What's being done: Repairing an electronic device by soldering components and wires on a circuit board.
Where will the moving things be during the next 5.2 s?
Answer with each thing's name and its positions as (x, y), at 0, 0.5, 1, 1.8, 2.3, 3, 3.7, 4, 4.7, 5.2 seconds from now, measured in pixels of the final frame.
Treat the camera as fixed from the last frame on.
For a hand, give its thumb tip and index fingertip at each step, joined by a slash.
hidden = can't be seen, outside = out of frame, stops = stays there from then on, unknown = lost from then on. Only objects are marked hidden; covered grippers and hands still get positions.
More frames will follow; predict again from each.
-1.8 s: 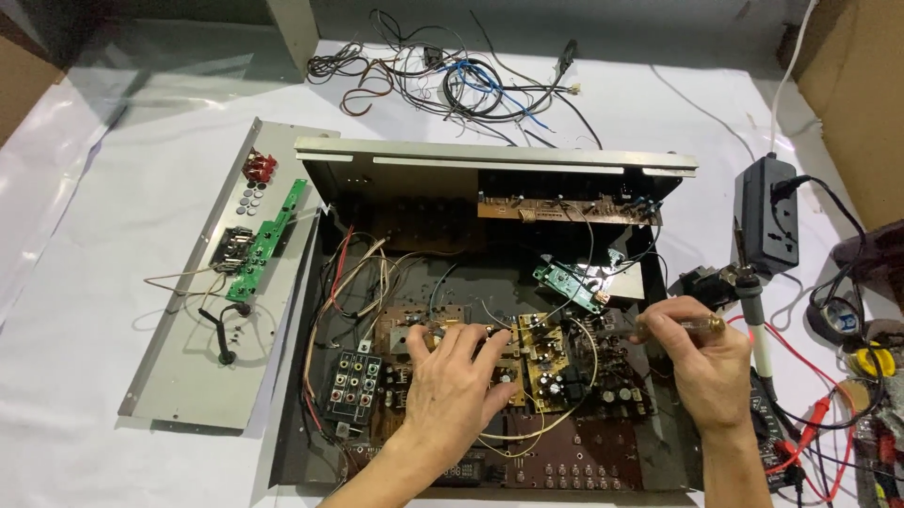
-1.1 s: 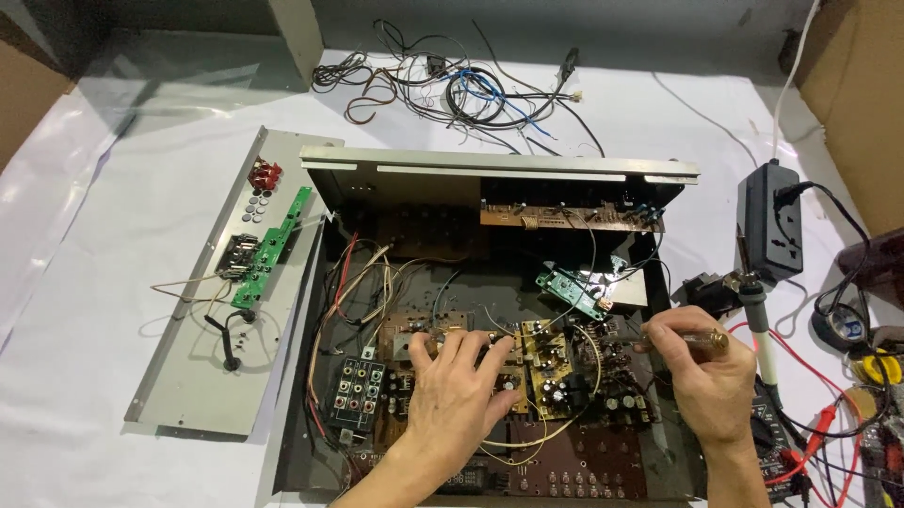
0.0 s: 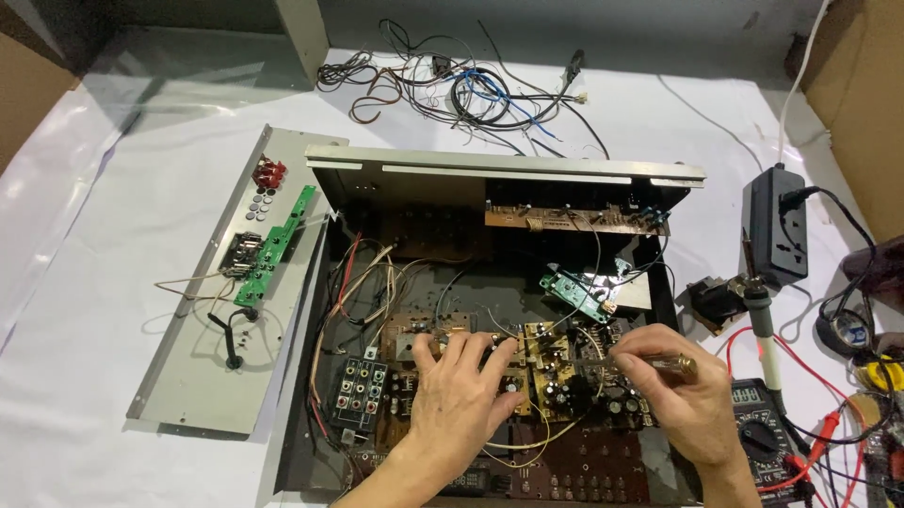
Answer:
right hand: (622, 358)/(613, 361) (612, 361)/(607, 363) (613, 360)/(608, 361) (623, 359)/(618, 358) (620, 358)/(614, 363) (616, 361)/(611, 361) (606, 369)/(610, 359) (602, 368)/(605, 362) (627, 361)/(623, 348) (616, 363)/(613, 352)

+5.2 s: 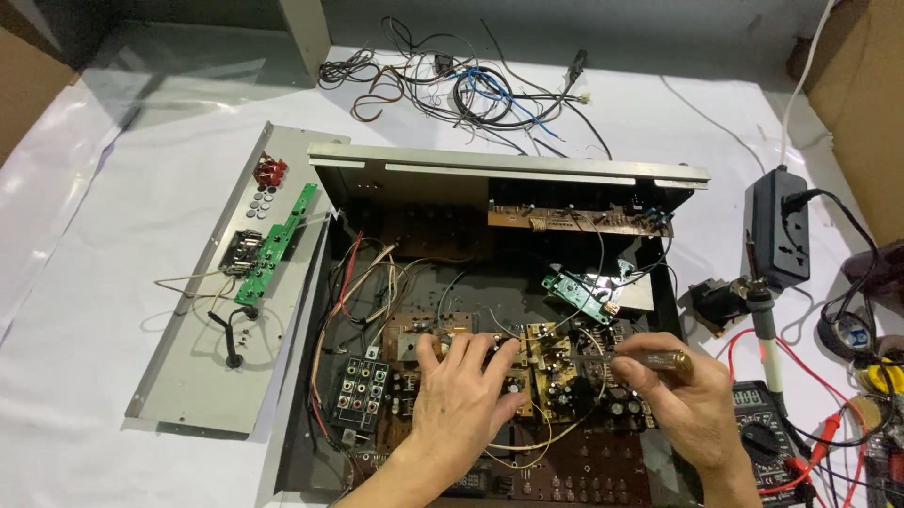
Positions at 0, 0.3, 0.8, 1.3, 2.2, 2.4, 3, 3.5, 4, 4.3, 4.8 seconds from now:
left hand: (523, 395)/(512, 344) (522, 395)/(513, 344) (523, 396)/(512, 346) (523, 395)/(514, 345) (549, 427)/(554, 386) (549, 447)/(559, 405) (547, 452)/(555, 394) stops

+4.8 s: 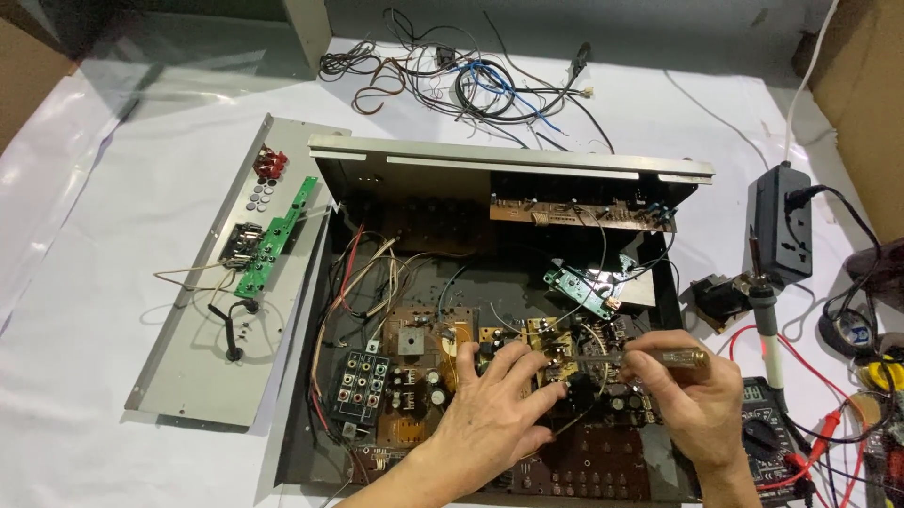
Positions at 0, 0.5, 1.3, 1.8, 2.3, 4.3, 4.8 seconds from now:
clear-handled tester screwdriver: (643, 358) (640, 361) (650, 354) (621, 365) (624, 366) (628, 366) (621, 363)
left hand: (543, 442)/(557, 389) (542, 442)/(556, 389) (490, 348)/(487, 341) (503, 361)/(493, 359) (503, 363)/(496, 358) unknown
right hand: (635, 356)/(628, 351) (625, 360)/(620, 356) (648, 352)/(637, 343) (617, 358)/(608, 353) stops

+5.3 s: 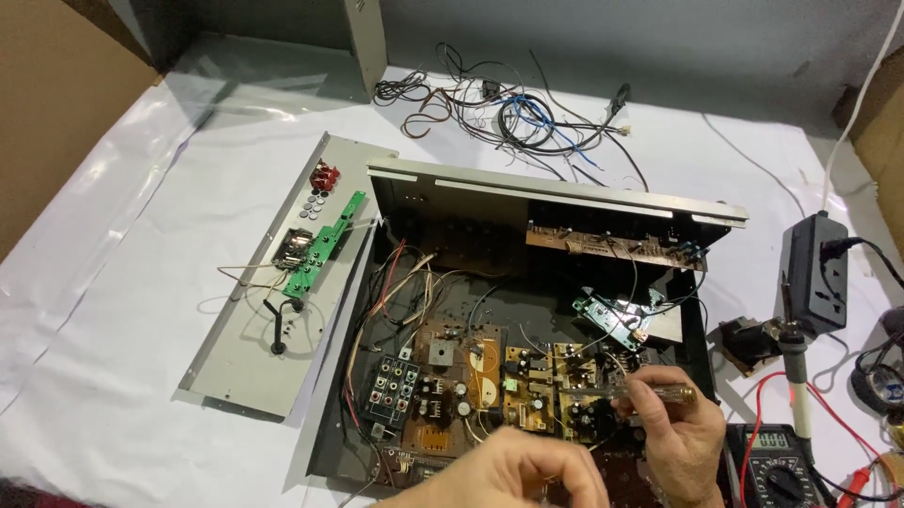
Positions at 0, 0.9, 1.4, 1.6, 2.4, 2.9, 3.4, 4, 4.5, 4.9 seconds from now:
clear-handled tester screwdriver: (643, 394) (644, 396) (645, 396) (646, 396) (638, 397) (625, 399) (623, 399) (626, 402) (621, 404) (612, 407)
left hand: outside (550, 403)/(546, 412) (533, 378)/(526, 379) (530, 380)/(526, 379) (526, 381)/(526, 376) (538, 407)/(538, 380) (541, 411)/(533, 395) stops
right hand: (639, 383)/(629, 384) (639, 387)/(629, 382) (641, 386)/(630, 385) (641, 385)/(631, 386) (640, 388)/(629, 387) (628, 392)/(618, 388) (626, 392)/(614, 392) (629, 396)/(616, 392) (622, 399)/(611, 393) (607, 403)/(601, 396)

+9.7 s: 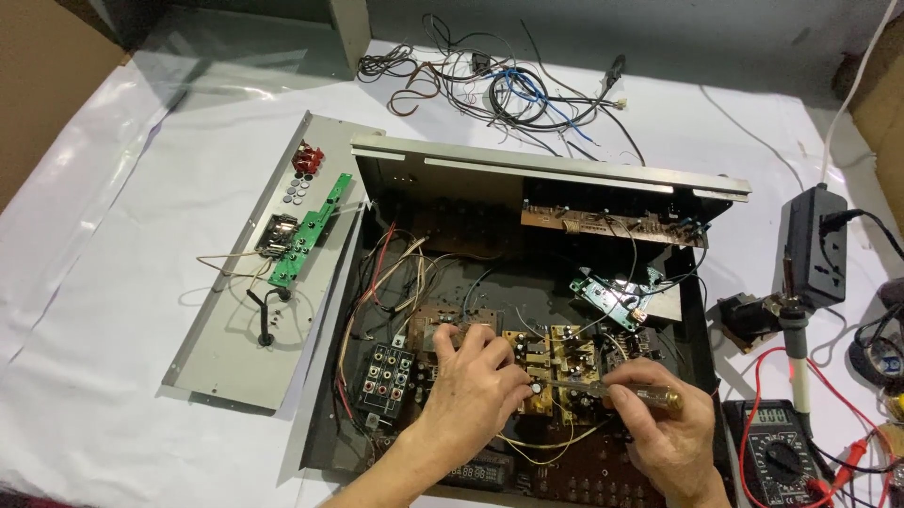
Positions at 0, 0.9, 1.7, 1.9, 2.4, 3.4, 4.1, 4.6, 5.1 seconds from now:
left hand: (530, 395)/(522, 380) (532, 399)/(537, 358) stops

